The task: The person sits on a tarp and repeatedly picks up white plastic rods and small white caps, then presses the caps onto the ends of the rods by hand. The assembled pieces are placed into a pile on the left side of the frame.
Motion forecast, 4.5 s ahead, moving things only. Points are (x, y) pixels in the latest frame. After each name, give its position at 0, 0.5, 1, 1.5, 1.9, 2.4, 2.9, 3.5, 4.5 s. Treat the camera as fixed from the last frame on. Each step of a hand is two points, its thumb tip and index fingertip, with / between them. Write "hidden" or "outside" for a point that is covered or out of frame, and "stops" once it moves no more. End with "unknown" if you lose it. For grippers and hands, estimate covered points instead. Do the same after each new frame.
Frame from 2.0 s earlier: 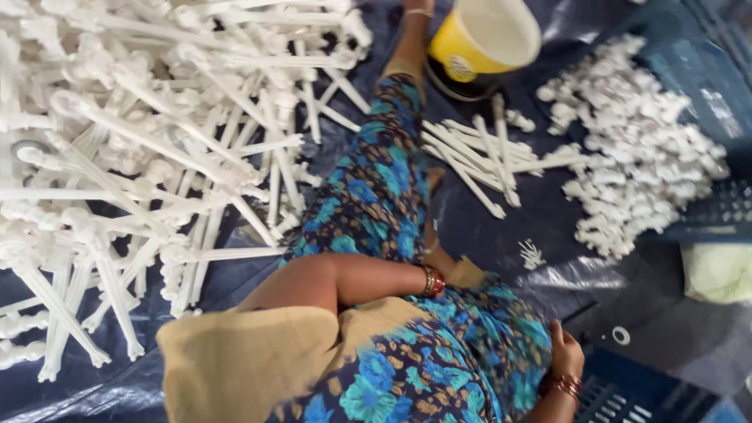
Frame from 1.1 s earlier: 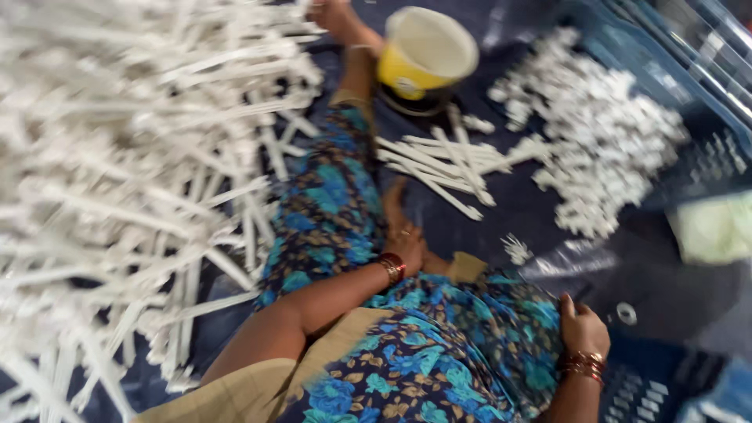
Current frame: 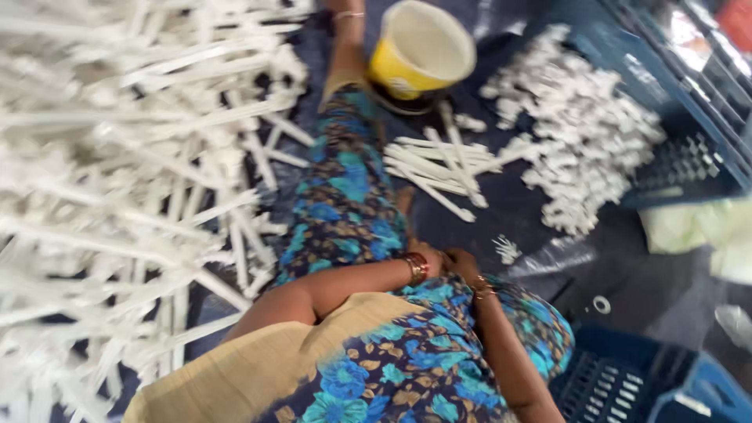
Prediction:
left hand: (433, 268)/(429, 259) (424, 236)/(417, 231) (306, 148)/(307, 132) (322, 179)/(325, 168) (280, 223)/(274, 207) (433, 208)/(428, 205) (428, 245)/(416, 241) (414, 202)/(412, 202) (405, 239)/(407, 236)
right hand: (442, 252)/(443, 249) (403, 240)/(398, 224) (407, 248)/(403, 234) (403, 243)/(401, 228) (416, 239)/(409, 226) (421, 238)/(422, 240) (428, 246)/(435, 255) (421, 256)/(428, 265) (396, 229)/(393, 240)

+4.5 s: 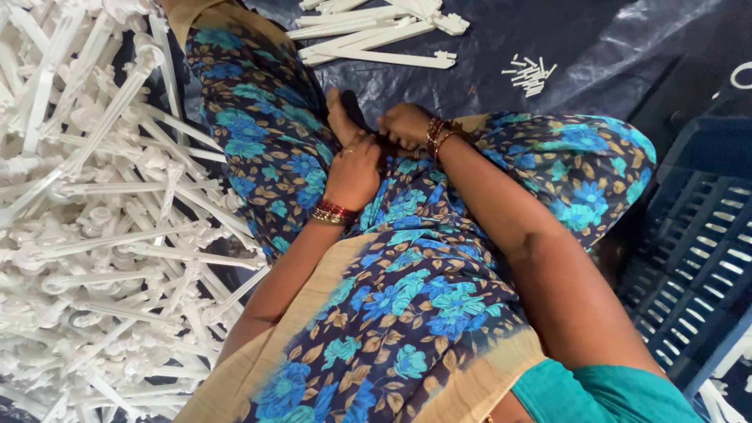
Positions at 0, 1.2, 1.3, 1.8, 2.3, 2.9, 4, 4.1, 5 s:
white plastic rod: (388, 56) (388, 56) (388, 56) (388, 56) (388, 56) (388, 56) outside outside (391, 70)
left hand: (372, 161)/(373, 153) (391, 133)/(382, 132) (392, 133)/(383, 131) (400, 136)/(391, 131) (408, 135)/(408, 130) (409, 178)/(412, 175) (401, 92)/(404, 95) (402, 94)/(404, 96) (387, 71)/(396, 72)
right hand: (380, 123)/(386, 134) (394, 110)/(404, 122) (396, 108)/(404, 118) (421, 83)/(431, 92) (489, 52)/(496, 53) (419, 94)/(416, 91) outside outside (455, 73)/(469, 50)

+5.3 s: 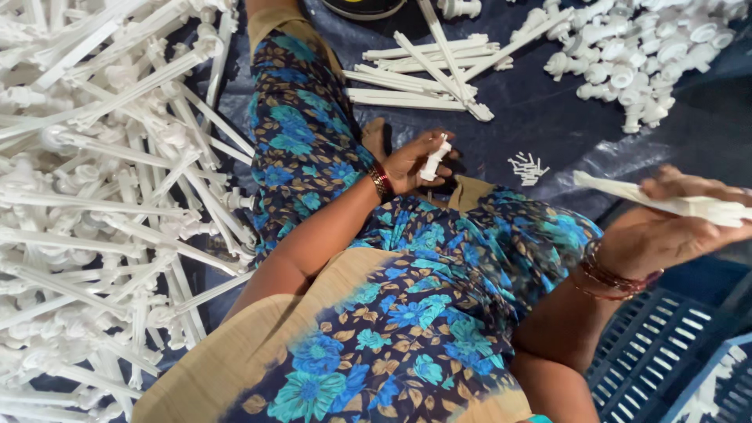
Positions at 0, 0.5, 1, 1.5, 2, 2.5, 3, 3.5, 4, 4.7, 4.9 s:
white plastic rod: (664, 201) (516, 164) (515, 155) (515, 164) (512, 166) (505, 164) (512, 161) (515, 155) (511, 160) stops
left hand: (433, 142)/(442, 140) (449, 157)/(446, 138) (446, 166)/(447, 146) (451, 171)/(444, 157) (449, 167)/(448, 157) stops
right hand: (691, 218)/(722, 179) (467, 165)/(471, 151) (465, 159)/(466, 147) (461, 163)/(464, 150) (456, 168)/(458, 155) stops

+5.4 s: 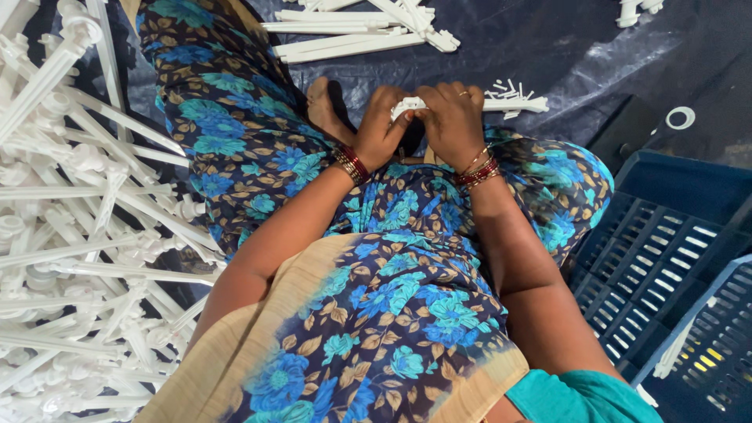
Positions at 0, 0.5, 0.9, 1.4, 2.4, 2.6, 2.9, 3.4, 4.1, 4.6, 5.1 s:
white plastic rod: (476, 105) (473, 67) (462, 35) (473, 39) (475, 52) (471, 66) (465, 69) (471, 81) (468, 125) (451, 97) hidden
small white plastic cap: (399, 109) (385, 99) (383, 102) (386, 102) (392, 104) hidden hidden hidden (391, 111) (367, 94) hidden
tiny white plastic pin: hidden hidden hidden (410, 99) (398, 105) (383, 101) hidden hidden hidden hidden hidden
left hand: (412, 111)/(408, 97) (388, 88)/(387, 91) (374, 79)/(378, 80) (378, 84)/(384, 86) (386, 89)/(389, 95) (388, 94)/(391, 92) (383, 102)/(390, 93) (394, 96)/(393, 93) (407, 108)/(395, 95) (377, 91)/(360, 74) (364, 82)/(352, 76)
right hand: (418, 108)/(416, 94) (465, 84)/(481, 56) (495, 81)/(498, 81) (419, 99)/(419, 91) (401, 105)/(403, 109) (403, 106)/(402, 111) (400, 111)/(399, 113) (397, 111)/(408, 100) (407, 118)/(409, 108) (446, 106)/(464, 89) (373, 4)/outside

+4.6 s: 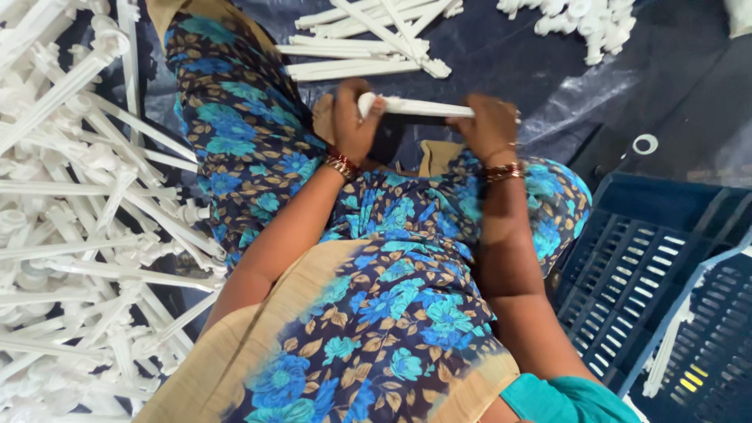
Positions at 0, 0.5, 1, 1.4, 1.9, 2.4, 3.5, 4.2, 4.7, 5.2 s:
white plastic rod: (401, 26) (401, 26) outside (401, 16) (482, 98) (448, 126) (467, 123) (460, 132) stops
small white plastic cap: hidden outside (389, 7) (382, 58) (385, 128) (390, 122) stops
left hand: (378, 101)/(363, 87) (364, 97)/(353, 92) (383, 111)/(374, 103) (377, 95)/(365, 78) (383, 101)/(393, 107) (381, 103)/(390, 98) (409, 131)/(408, 107) stops
right hand: (440, 119)/(456, 105) (377, 27)/outside outside (390, 62)/(398, 45) (465, 97)/(484, 73) (421, 123)/(433, 97) (423, 122)/(421, 107) (416, 125)/(414, 109) stops

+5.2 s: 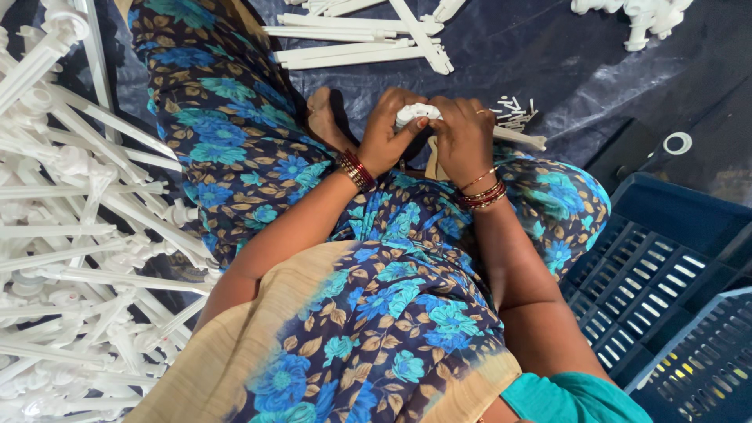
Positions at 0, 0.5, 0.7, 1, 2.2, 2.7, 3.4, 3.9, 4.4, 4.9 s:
white plastic rod: (479, 127) (480, 128) (477, 127) (480, 128) (463, 57) (474, 42) (476, 56) (465, 70) (458, 63) (453, 127)
small white plastic cap: (407, 115) (406, 116) (406, 114) (408, 116) (384, 117) (381, 112) (384, 118) (384, 112) stops
left hand: (426, 119)/(422, 102) (425, 118)/(422, 102) (424, 117)/(421, 101) (424, 118)/(420, 103) (378, 90)/(383, 92) (371, 86)/(381, 86) (379, 95)/(386, 95) (371, 102)/(386, 98) (382, 100)/(387, 92) (388, 105)/(389, 103)
right hand: (432, 119)/(431, 102) (434, 117)/(431, 102) (433, 117)/(431, 101) (433, 118)/(430, 101) (510, 103)/(507, 101) (458, 101)/(458, 94) (386, 113)/(392, 112) (392, 115)/(393, 118) (393, 109)/(394, 110) (384, 129)/(394, 100)

